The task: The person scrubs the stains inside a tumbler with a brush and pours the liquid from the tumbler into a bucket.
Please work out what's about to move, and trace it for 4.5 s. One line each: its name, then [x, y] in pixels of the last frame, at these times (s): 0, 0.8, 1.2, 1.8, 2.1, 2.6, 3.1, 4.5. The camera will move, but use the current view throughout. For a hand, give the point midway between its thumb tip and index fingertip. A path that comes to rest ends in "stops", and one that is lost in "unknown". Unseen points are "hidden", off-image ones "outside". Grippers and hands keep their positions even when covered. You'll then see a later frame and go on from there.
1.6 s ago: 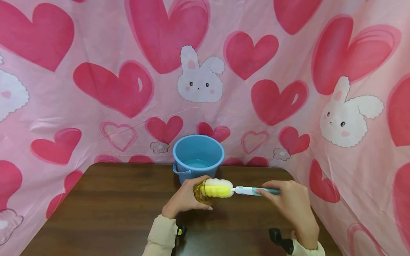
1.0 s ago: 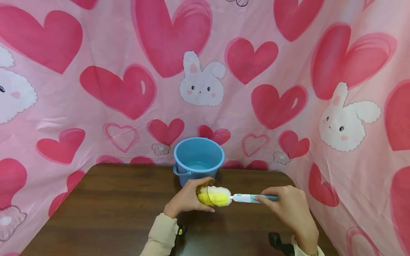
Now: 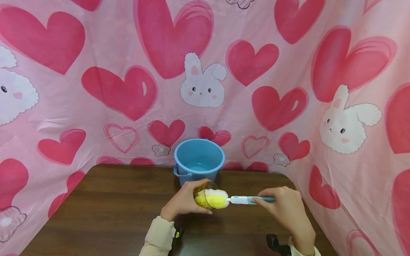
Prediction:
amber glass tumbler: [203, 196] [201, 195] [200, 195] [201, 194] [198, 193] [198, 194] [197, 193] [195, 192]
yellow sponge brush with teal handle: [234, 200] [239, 195] [233, 199] [238, 191] [238, 192] [230, 196] [237, 191] [230, 192]
left hand: [212, 199] [210, 198] [209, 198] [210, 198] [208, 196] [206, 196] [206, 197] [204, 194]
right hand: [256, 203] [259, 199] [255, 204] [257, 198] [259, 199] [248, 202] [257, 196] [248, 198]

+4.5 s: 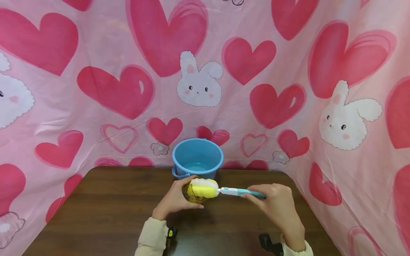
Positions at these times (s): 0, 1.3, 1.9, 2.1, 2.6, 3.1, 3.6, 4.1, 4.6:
right hand: [245, 196] [244, 200] [250, 194] [249, 195] [244, 201] [253, 193] [250, 194] [244, 192] [253, 194]

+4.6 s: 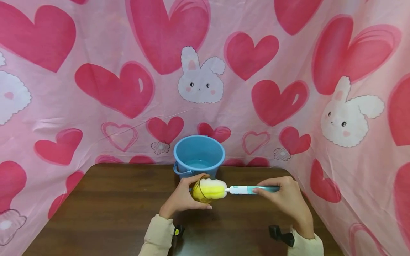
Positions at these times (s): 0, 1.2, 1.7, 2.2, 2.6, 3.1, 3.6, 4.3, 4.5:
amber glass tumbler: [202, 191] [197, 183] [196, 182] [193, 165] [187, 151] [183, 145] [181, 146] [187, 148] [188, 147]
yellow sponge brush with teal handle: [237, 190] [247, 193] [245, 205] stops
left hand: [210, 192] [202, 185] [201, 184] [198, 165] [192, 151] [187, 145] [183, 144] [190, 148] [190, 147]
right hand: [256, 192] [268, 203] [257, 200] [213, 168] stops

